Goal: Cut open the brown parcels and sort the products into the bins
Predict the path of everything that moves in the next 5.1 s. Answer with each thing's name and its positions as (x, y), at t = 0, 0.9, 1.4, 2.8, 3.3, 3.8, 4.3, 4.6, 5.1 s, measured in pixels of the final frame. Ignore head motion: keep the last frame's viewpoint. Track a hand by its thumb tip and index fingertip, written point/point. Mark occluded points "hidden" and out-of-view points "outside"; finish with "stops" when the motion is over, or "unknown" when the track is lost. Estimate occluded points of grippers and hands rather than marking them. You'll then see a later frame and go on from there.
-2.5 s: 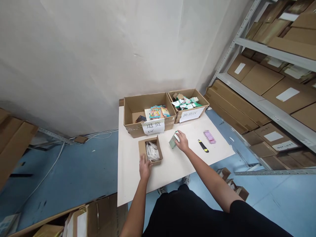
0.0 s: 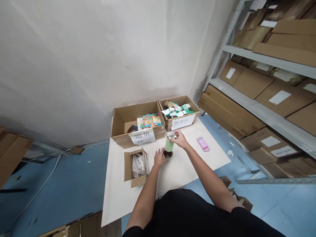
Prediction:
green and white product box: hidden (166, 158) (166, 158) (166, 158) (165, 156) (167, 156) (168, 156) (167, 156) (175, 132)
light green tumbler: (169, 143) (162, 138) (165, 135) (166, 151) (166, 153) hidden hidden hidden hidden
right hand: (169, 140)/(173, 136) (160, 149)/(167, 126) (163, 147)/(170, 125) (169, 149)/(171, 156) (169, 153)/(169, 154) (170, 159)/(171, 152) (170, 158)/(168, 155) (168, 160)/(169, 154) (178, 134)/(179, 131)

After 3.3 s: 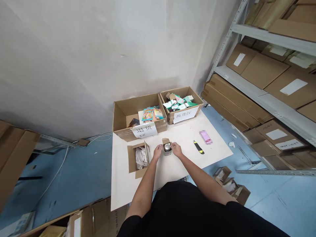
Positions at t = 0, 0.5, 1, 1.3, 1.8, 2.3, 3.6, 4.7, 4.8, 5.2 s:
brown parcel with white packing: (140, 158) (140, 158) (140, 158) (140, 158) (140, 158) (140, 158) (146, 157) outside outside hidden
green and white product box: (167, 149) (168, 149) (169, 148) (169, 148) (176, 126) (188, 91) (192, 97) stops
left hand: (163, 145)/(163, 143) (165, 153)/(166, 147) (166, 152)/(168, 148) (166, 152)/(164, 147) (176, 128)/(173, 124) (193, 90)/(188, 84) (143, 174)/(145, 172) (299, 213)/(302, 218) (315, 222)/outside (306, 210)/(311, 211)
right hand: (170, 146)/(170, 147) (171, 152)/(172, 146) (171, 151)/(170, 148) (170, 152)/(171, 147) (180, 127)/(181, 125) (195, 89)/(195, 85) (154, 172)/(150, 167) outside/(313, 230) outside outside

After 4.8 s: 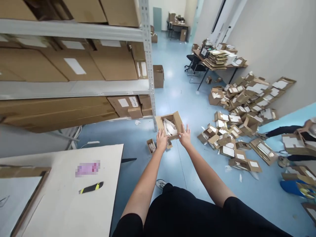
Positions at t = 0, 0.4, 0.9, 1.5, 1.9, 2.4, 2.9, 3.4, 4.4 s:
left hand: (167, 139)/(170, 138) (161, 139)/(163, 135) (100, 201)/(97, 193) unknown
right hand: (180, 137)/(177, 134) (174, 137)/(173, 129) (106, 184)/(95, 180) unknown

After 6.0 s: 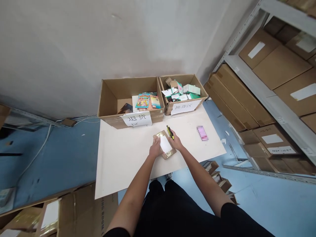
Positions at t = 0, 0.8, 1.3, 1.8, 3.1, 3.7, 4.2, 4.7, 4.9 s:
black and yellow utility knife: hidden (173, 157) (183, 147) (182, 134) (186, 145) (183, 140) (184, 136) (182, 132) (185, 139)
left hand: (164, 153)/(160, 138) (164, 152)/(162, 138) (170, 151)/(164, 139) (169, 152)/(167, 147) (169, 150)/(168, 144) (164, 147)/(162, 141) (168, 152)/(172, 141) (168, 152)/(166, 144) (168, 151)/(166, 144)

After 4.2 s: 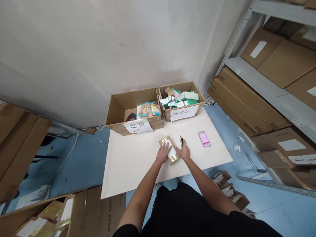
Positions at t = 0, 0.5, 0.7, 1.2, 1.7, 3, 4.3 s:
taped brown parcel with white label: (169, 149) (166, 151) (166, 150) (166, 150) (168, 150) (160, 154) (150, 152)
black and yellow utility knife: (182, 142) (180, 137) (182, 145) (183, 149) (190, 148) (196, 150) (196, 150)
left hand: (166, 157)/(171, 147) (167, 157)/(166, 150) (167, 157)/(166, 150) (167, 157)/(165, 150) (165, 152)/(162, 144) (151, 152)/(154, 158) unknown
right hand: (176, 146)/(183, 139) (177, 141)/(181, 134) (182, 147)/(181, 141) (185, 153)/(181, 148) (191, 150)/(191, 151) (164, 148)/(167, 140) (152, 163)/(152, 156)

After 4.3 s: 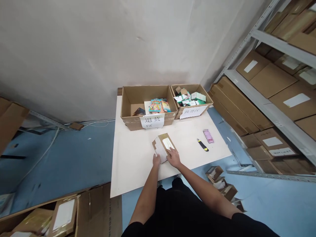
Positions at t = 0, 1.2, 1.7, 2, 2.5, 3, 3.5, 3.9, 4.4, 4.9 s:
taped brown parcel with white label: (164, 147) (173, 146) (172, 146) (172, 145) (174, 146) (175, 146) (174, 146) (174, 145) (177, 145) (179, 144)
black and yellow utility knife: (202, 145) (195, 139) (173, 139) (174, 143) (192, 157) (186, 134) (192, 146) (191, 145) (189, 147) (185, 130)
right hand: (167, 157)/(166, 151) (194, 143)/(194, 138) (173, 144)/(170, 136) (175, 153)/(173, 144) (192, 161)/(191, 153) (181, 141)/(186, 132) (190, 145)/(189, 145) (190, 146)/(187, 145) (187, 149)/(188, 146) (180, 135)/(184, 131)

